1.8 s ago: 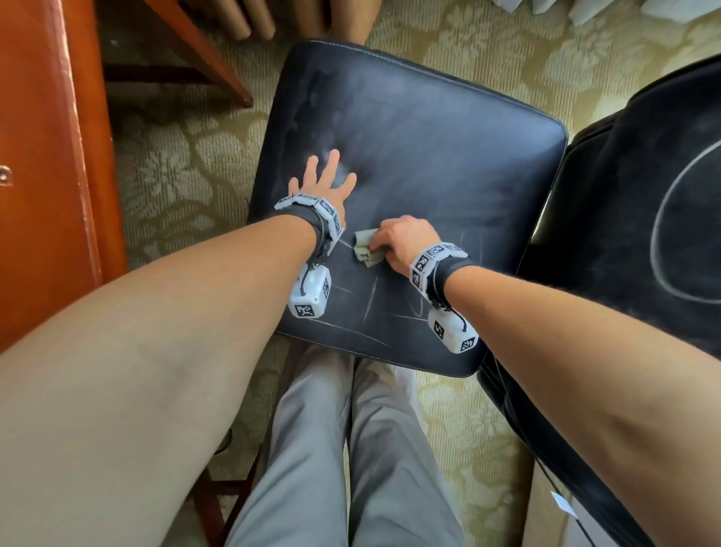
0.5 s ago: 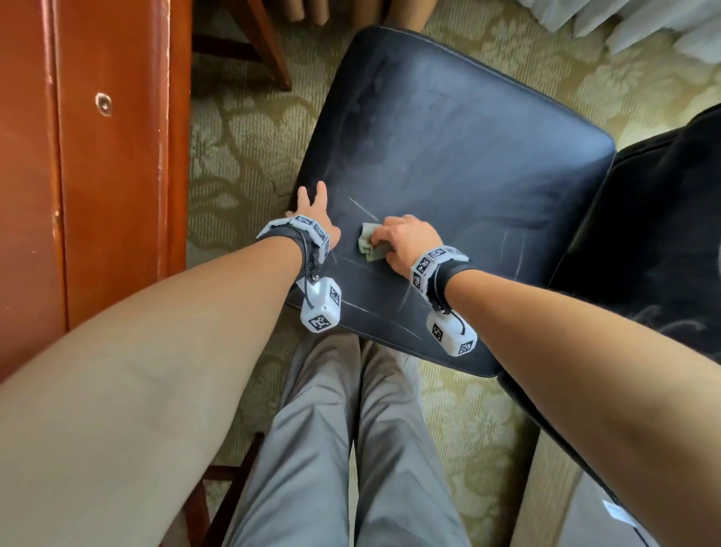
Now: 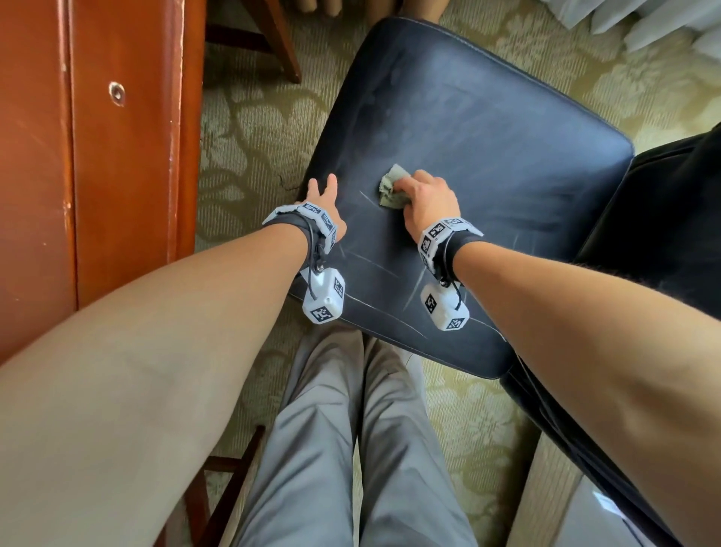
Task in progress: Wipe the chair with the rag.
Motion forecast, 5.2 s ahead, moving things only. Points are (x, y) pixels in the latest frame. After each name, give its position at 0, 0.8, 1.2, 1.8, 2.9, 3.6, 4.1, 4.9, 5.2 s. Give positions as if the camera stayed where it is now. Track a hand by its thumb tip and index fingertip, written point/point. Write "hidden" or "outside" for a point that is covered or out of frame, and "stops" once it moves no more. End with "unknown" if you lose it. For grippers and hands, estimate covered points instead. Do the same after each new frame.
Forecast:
small grey-green rag: (393, 187) (365, 155) (349, 196) (338, 197) (335, 271) (339, 233) (365, 310) (373, 315) (373, 318)
left hand: (326, 228)/(331, 177) (318, 215)/(333, 168) (321, 215)/(324, 171) (306, 269)/(282, 240) (307, 273)/(282, 242) (310, 276)/(276, 254) (315, 285)/(276, 265) (313, 282)/(276, 261) (315, 290)/(285, 268)
right hand: (417, 204)/(396, 188) (386, 173)/(365, 160) (371, 199)/(352, 190) (362, 207)/(340, 193) (357, 265)/(335, 268) (366, 240)/(344, 232) (377, 303)/(363, 312) (391, 312)/(376, 310) (388, 315)/(373, 313)

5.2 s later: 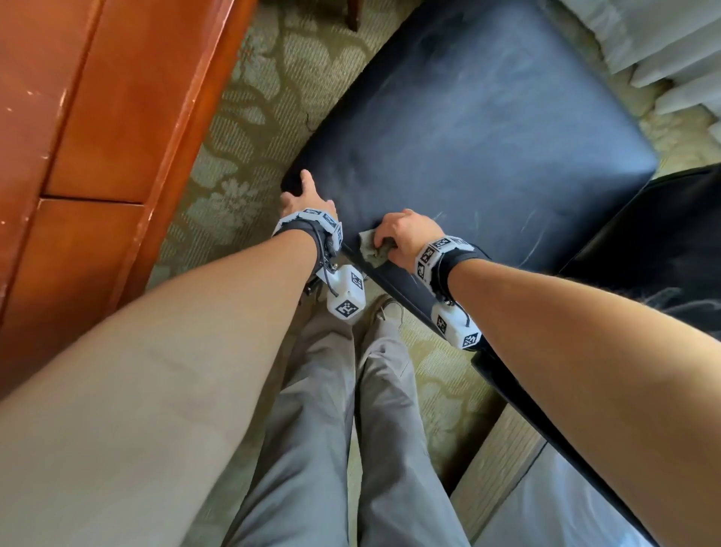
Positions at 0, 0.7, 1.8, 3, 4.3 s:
small grey-green rag: (374, 247) (470, 186) (389, 221) (480, 214) (515, 198)
left hand: (324, 201)/(300, 171) (375, 231)/(370, 177) (354, 232)/(369, 180) (394, 232)/(396, 185) (454, 214)/(479, 156)
right hand: (390, 247)/(375, 242) (483, 210)/(472, 189) (416, 226)/(390, 221) (497, 230)/(486, 218) (519, 218)/(513, 203)

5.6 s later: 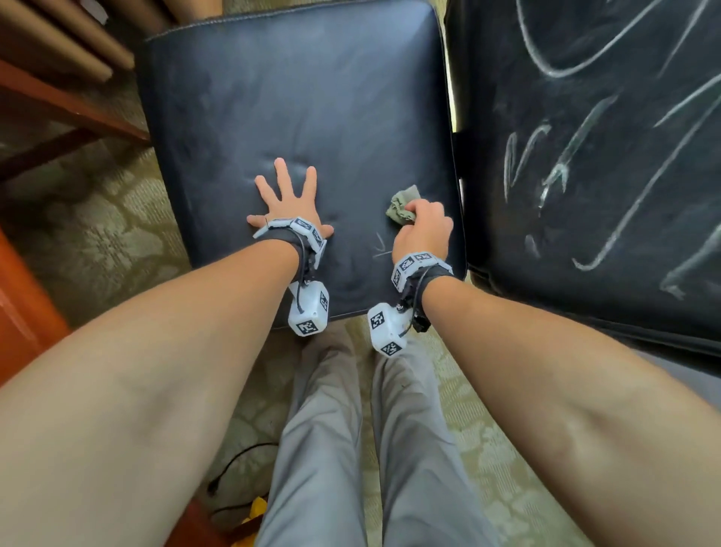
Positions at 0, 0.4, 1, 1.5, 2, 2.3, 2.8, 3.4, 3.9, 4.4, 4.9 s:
small grey-green rag: (403, 205) (448, 235) (424, 232) (385, 223) (358, 252) (359, 279) (375, 274) (449, 246) hidden hidden hidden
black leather swivel chair: (422, 164) (422, 164) (422, 164) (422, 164) (422, 164) (422, 164) (422, 164) (422, 164) (422, 164) (486, 148) (464, 141)
left hand: (331, 233)/(313, 170) (340, 266)/(347, 202) (337, 265)/(347, 201) (339, 267)/(347, 201) (337, 267)/(345, 202) (335, 267)/(343, 201) (332, 257)/(327, 209) (379, 220)/(348, 110) unknown
right hand: (420, 232)/(407, 211) (450, 266)/(451, 238) (430, 256)/(425, 232) (399, 242)/(389, 221) (377, 262)/(360, 250) (373, 277)/(357, 275) (395, 277)/(378, 269) (483, 273)/(457, 241) unknown

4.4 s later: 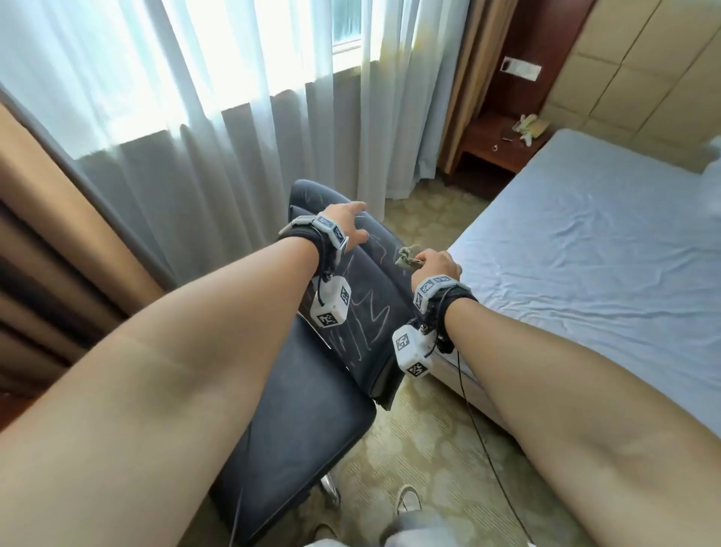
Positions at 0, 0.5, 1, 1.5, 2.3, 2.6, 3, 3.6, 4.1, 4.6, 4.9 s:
small grey-green rag: (407, 258) (396, 240) (351, 201) (327, 191) (337, 187) (296, 187) (329, 189) (281, 185) (269, 181) (243, 183) (264, 176)
black leather swivel chair: (338, 350) (332, 350) (316, 336) (292, 327) (293, 327) (289, 329) (291, 328) (285, 328) stops
left hand: (364, 232)/(361, 203) (360, 226)/(357, 203) (321, 206)/(309, 184) (282, 196)/(276, 175) (280, 205)/(289, 180) (270, 206)/(288, 180) (270, 204)/(288, 181) (255, 204)/(263, 176) (212, 209)/(219, 184) stops
right hand: (428, 270)/(417, 258) (419, 254)/(403, 246) (372, 207)/(358, 203) (349, 199)/(338, 191) (342, 202)/(340, 192) (305, 203)/(299, 194) (334, 201)/(331, 195) (292, 198)/(287, 189) (274, 191)/(271, 184) (256, 193)/(249, 185) (271, 187)/(269, 180)

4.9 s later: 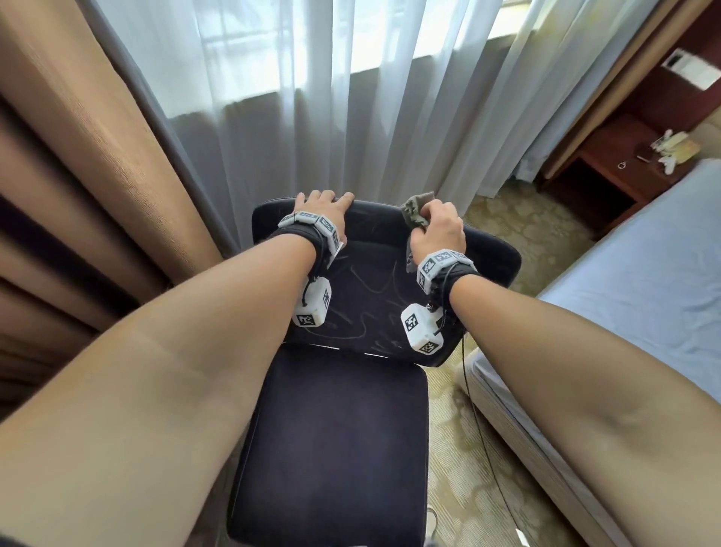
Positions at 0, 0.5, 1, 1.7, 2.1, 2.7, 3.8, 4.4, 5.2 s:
small grey-green rag: (417, 210) (376, 207) (347, 197) (309, 224) (271, 209) (265, 215) (381, 234) (474, 281) (480, 276)
black leather swivel chair: (355, 352) (350, 351) (342, 348) (334, 346) (329, 346) (328, 350) (352, 357) (382, 368) (411, 373)
left hand: (334, 237)/(348, 196) (330, 237)/(346, 192) (286, 224)/(285, 193) (263, 231)/(266, 197) (257, 231)/(270, 199) (250, 233)/(272, 204) (305, 234)/(296, 199) (404, 258)/(418, 214) (438, 273)/(453, 222)
right hand: (423, 227)/(421, 217) (389, 227)/(384, 212) (363, 218)/(355, 201) (335, 235)/(315, 230) (299, 222)/(282, 219) (294, 228)/(280, 227) (395, 251)/(388, 238) (483, 301)/(479, 286) (491, 295)/(486, 284)

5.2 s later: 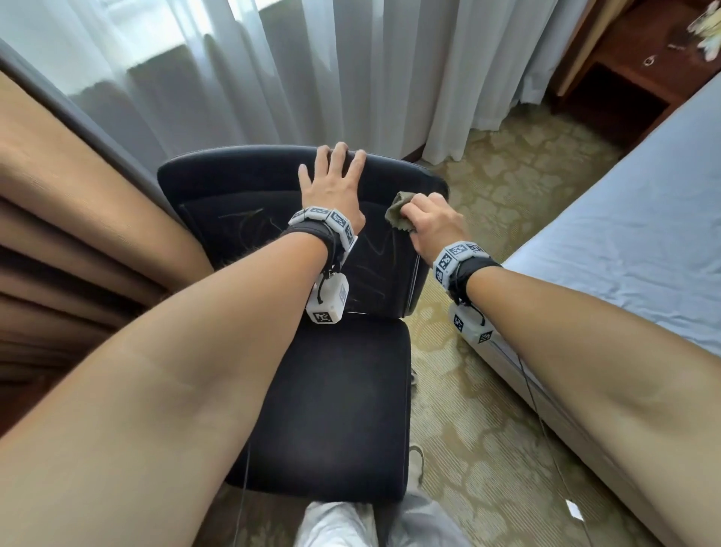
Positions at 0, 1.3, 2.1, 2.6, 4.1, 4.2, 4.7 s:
small grey-green rag: (400, 210) (363, 223) (334, 241) (313, 237) (263, 225) (272, 247) (234, 214)
black leather swivel chair: (332, 321) (306, 310) (287, 305) (288, 306) (260, 318) stops
left hand: (350, 213)/(358, 152) (302, 239)/(327, 190) (279, 237)/(304, 203) (271, 232)/(299, 200) (197, 250)/(193, 208) (198, 249)/(194, 208) (197, 255)/(194, 214)
right hand: (416, 230)/(407, 217) (382, 241)/(371, 226) (358, 253)/(344, 249) (336, 245)/(325, 242) (285, 237)/(273, 234) (296, 257)/(285, 258) (263, 219)/(245, 216)

